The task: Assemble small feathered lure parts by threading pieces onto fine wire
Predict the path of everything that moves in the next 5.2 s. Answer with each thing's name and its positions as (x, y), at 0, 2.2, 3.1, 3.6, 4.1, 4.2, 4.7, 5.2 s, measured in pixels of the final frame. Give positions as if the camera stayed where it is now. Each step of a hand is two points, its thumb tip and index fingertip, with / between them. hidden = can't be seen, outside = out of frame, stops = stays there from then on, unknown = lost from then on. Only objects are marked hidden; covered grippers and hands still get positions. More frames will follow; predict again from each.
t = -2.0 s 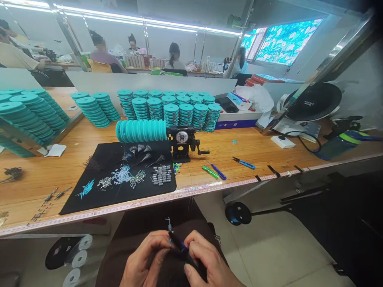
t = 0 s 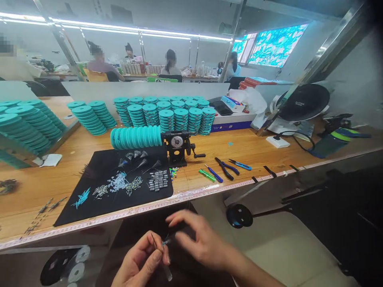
light blue thread snips: (241, 165) (179, 250) (225, 188) (242, 165) stops
small lure assembly on fine wire: hidden (159, 240) (168, 238) (168, 245) (168, 253) (167, 253) (168, 251) (162, 263)
threading needle with clear handle: hidden hidden (166, 255) (164, 263) (162, 273) (162, 275) (161, 270) (154, 258)
right hand: (184, 226)/(177, 223) (178, 241)/(181, 266) (219, 188)/(217, 185) (219, 181)/(215, 176) (168, 247)/(176, 259) (169, 244)/(176, 261) (176, 252)/(172, 253) (166, 266)/(164, 264)

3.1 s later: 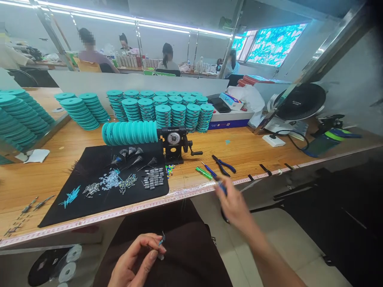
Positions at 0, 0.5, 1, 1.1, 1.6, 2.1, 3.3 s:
light blue thread snips: (221, 186) (238, 163) stops
small lure assembly on fine wire: (162, 238) (162, 246) (162, 253) (162, 254) (162, 252) (156, 263) (161, 261)
threading needle with clear handle: (160, 256) (158, 265) (156, 275) (156, 277) (154, 271) (148, 258) (155, 283)
right hand: (216, 186)/(214, 183) (216, 179)/(212, 174) (162, 247)/(170, 259) (163, 245)/(171, 261) (171, 253)/(167, 254) (160, 267)/(158, 265) (166, 263)/(166, 275)

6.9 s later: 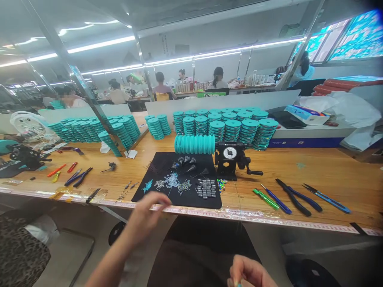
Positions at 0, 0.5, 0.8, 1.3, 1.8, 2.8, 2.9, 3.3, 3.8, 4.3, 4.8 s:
small lure assembly on fine wire: (221, 276) (228, 268) (222, 267) (216, 269) (216, 272) (204, 270) (204, 268) (221, 276) (220, 271) (219, 270) (218, 274)
left hand: (167, 204)/(171, 205) (167, 182)/(168, 182) (222, 271)/(226, 271) (212, 268)/(213, 278) (203, 269)/(208, 246) (201, 274)/(205, 274) (200, 272)/(204, 272) (215, 275)/(220, 286) (215, 274)/(220, 276) (210, 264)/(214, 270) (212, 268)/(214, 276)

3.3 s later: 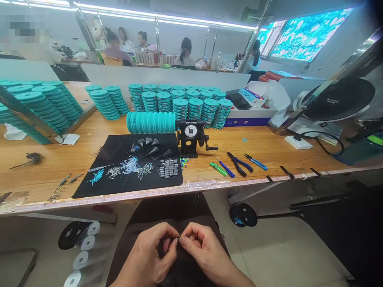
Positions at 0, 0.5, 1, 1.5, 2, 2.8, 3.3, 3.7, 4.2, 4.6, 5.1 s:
small lure assembly on fine wire: (178, 239) (177, 236) (177, 235) (176, 238) (179, 237) (177, 237) (176, 236) (178, 235) (180, 232) (173, 231) (171, 233)
left hand: (173, 240)/(177, 247) (173, 239)/(178, 239) (170, 233)/(173, 236) (171, 235)/(173, 240) (174, 240)/(180, 243) (173, 240)/(177, 245) (170, 239)/(174, 243) (174, 239)/(178, 243) (172, 233)/(179, 236) (166, 235)/(173, 233) (165, 234)/(166, 237)
right hand: (178, 237)/(183, 247) (181, 231)/(186, 244) (182, 234)/(189, 247) (181, 234)/(189, 249) (180, 238)/(181, 247) (181, 239)/(181, 246) (182, 236)/(182, 246) (181, 237)/(182, 246) (188, 236)/(182, 218) (179, 236)/(177, 237) (179, 238)/(176, 236)

